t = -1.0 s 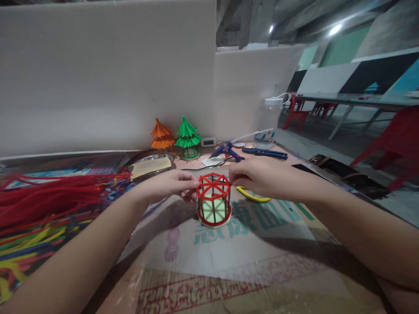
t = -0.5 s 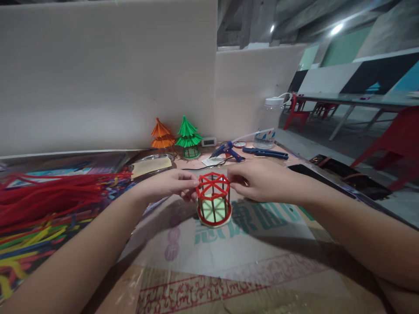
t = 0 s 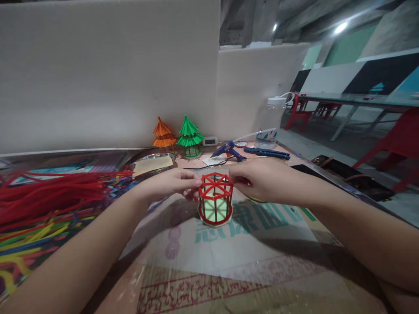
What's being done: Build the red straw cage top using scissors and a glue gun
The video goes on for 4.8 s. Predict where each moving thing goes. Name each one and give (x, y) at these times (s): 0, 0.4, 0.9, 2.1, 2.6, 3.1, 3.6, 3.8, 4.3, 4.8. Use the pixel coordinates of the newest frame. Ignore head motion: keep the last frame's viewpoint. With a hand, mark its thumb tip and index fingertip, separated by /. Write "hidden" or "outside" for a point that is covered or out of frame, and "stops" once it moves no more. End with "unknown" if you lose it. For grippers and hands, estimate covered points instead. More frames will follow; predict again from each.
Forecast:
red straw cage with pale green base: (215, 199) (215, 199) (207, 187) (196, 178) stops
scissors with yellow and red handles: (252, 198) (252, 198) (252, 198) (252, 198) (252, 198) (252, 198) (242, 182) (257, 161) (247, 192) (249, 193)
red straw strip: hidden hidden hidden hidden (228, 189) (212, 155) (207, 149) (196, 139) (201, 149) (214, 171)
left hand: (209, 183)/(199, 191) (208, 183)/(200, 191) (198, 172)/(190, 184) (221, 190)/(228, 180) (228, 192)/(234, 173) (207, 163)/(207, 170) (201, 157)/(203, 163) (195, 150)/(193, 159) (202, 157)/(200, 167) (217, 175)/(218, 183)
right hand: (237, 181)/(244, 187) (236, 182)/(241, 187) (235, 176)/(237, 179) (230, 178)/(232, 186) (234, 171)/(234, 179) (243, 173)/(237, 166) (246, 184)/(239, 178) (251, 165)/(246, 155) (234, 203)/(222, 188) (236, 205)/(221, 188)

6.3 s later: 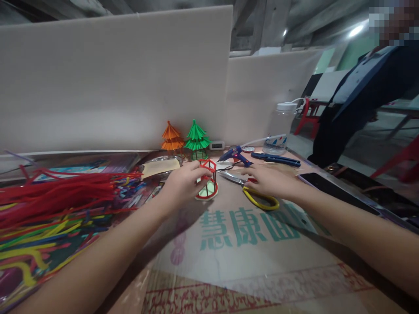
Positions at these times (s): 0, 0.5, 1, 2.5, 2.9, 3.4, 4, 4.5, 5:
red straw strip: (179, 161) (179, 162) (187, 167) (188, 177) (188, 177) (188, 177) (188, 176) (188, 176) hidden
left hand: (205, 179)/(211, 175) (192, 161)/(188, 167) (202, 167)/(196, 178) (190, 178)/(201, 178) (191, 179)/(202, 177) (191, 179)/(202, 178) (193, 178)/(203, 178) (191, 177)/(201, 177) (186, 173)/(194, 174)
right hand: (245, 183)/(240, 175) (240, 158)/(245, 155) (238, 161)/(239, 159) unknown

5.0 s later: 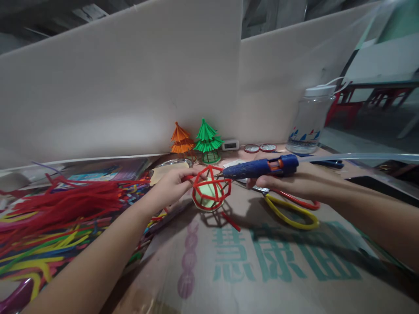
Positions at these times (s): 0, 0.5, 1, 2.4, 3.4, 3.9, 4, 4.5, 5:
red straw cage with pale green base: (211, 188) (211, 188) (212, 189) (218, 196) (215, 212) stops
blue hot glue gun: (263, 167) (264, 171) (262, 171) hidden (242, 157) stops
red straw strip: hidden hidden hidden hidden (192, 165) (201, 169) (203, 170) (214, 176) (220, 170)
left hand: (195, 180)/(204, 181) (194, 182)/(208, 182) (195, 181)/(207, 181) (211, 185)/(215, 186) (188, 161)/(196, 151) (215, 186)/(224, 158) (215, 186)/(223, 157) (208, 181)/(211, 182) (197, 174)/(201, 174)
right hand: (250, 182)/(245, 172) (246, 189)/(244, 176) (244, 189)/(243, 178) unknown

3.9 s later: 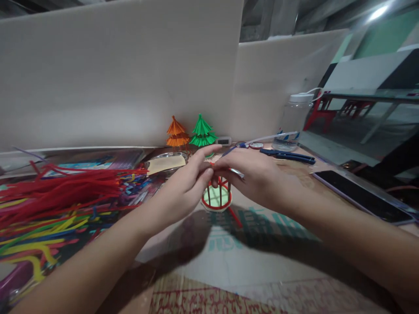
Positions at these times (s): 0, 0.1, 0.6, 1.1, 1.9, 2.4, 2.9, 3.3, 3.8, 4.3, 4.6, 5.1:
red straw strip: (201, 159) (203, 159) (213, 164) (217, 160) (219, 168) (219, 169) (219, 169) (222, 173) (222, 173) (221, 174) (221, 175) hidden
left hand: (214, 171)/(223, 148) (214, 171)/(222, 148) (208, 168)/(210, 169) (195, 164)/(198, 165) (213, 182)/(213, 186) (213, 183)/(213, 186) (214, 183)/(213, 186) (212, 183)/(212, 186) (212, 183)/(210, 186) (212, 183)/(213, 185) (211, 182)/(210, 186) (207, 182)/(210, 182)
right hand: (215, 172)/(211, 173) (221, 167)/(216, 171) (225, 165)/(220, 166) (229, 159)/(227, 161) (229, 168)/(232, 173) (229, 170)/(234, 177) (230, 171)/(229, 181) (233, 171)/(228, 171) (234, 170)/(232, 174) (233, 174)/(233, 181) (233, 171)/(235, 174) (241, 165)/(249, 170)

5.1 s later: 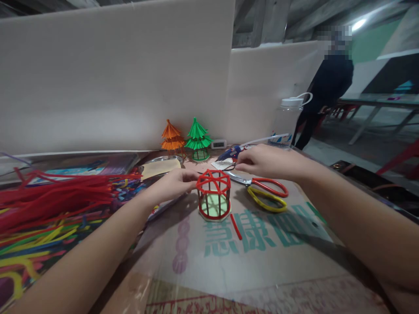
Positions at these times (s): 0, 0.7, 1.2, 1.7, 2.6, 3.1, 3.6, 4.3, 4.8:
red straw cage with pale green base: (214, 194) (214, 194) (212, 194) (209, 190) (204, 184) stops
blue hot glue gun: (230, 154) (233, 155) (252, 148) (272, 189) (268, 190) (268, 182) (269, 191) (263, 189) (262, 189)
left hand: (202, 186)/(205, 185) (202, 211)/(201, 180) (209, 212)/(210, 192) unknown
right hand: (236, 168)/(244, 172) (235, 164)/(239, 155) (247, 159)/(245, 162) (255, 202)/(253, 203) (256, 203)/(247, 197) (256, 200)/(249, 197) (256, 203)/(260, 207) (253, 199)/(258, 207) (253, 198)/(259, 205)

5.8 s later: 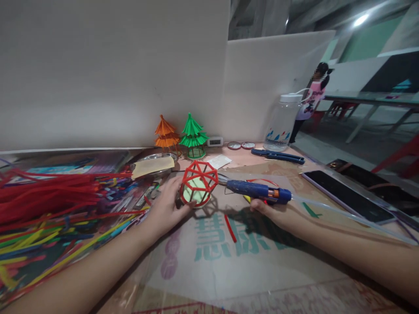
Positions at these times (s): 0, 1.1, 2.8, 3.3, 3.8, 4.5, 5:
blue hot glue gun: (258, 191) (257, 192) (257, 193) (241, 150) (233, 150) stops
left hand: (194, 199)/(192, 179) (193, 199)/(192, 183) (193, 199)/(192, 182) (194, 202)/(192, 189) (194, 204)/(193, 191) (172, 193)/(178, 181) (204, 163)/(207, 164)
right hand: (247, 200)/(250, 203) (247, 202)/(249, 204) (247, 201)/(250, 197) (234, 157)/(238, 156) (232, 155)/(234, 152) (243, 163)/(243, 164) (217, 183)/(211, 174)

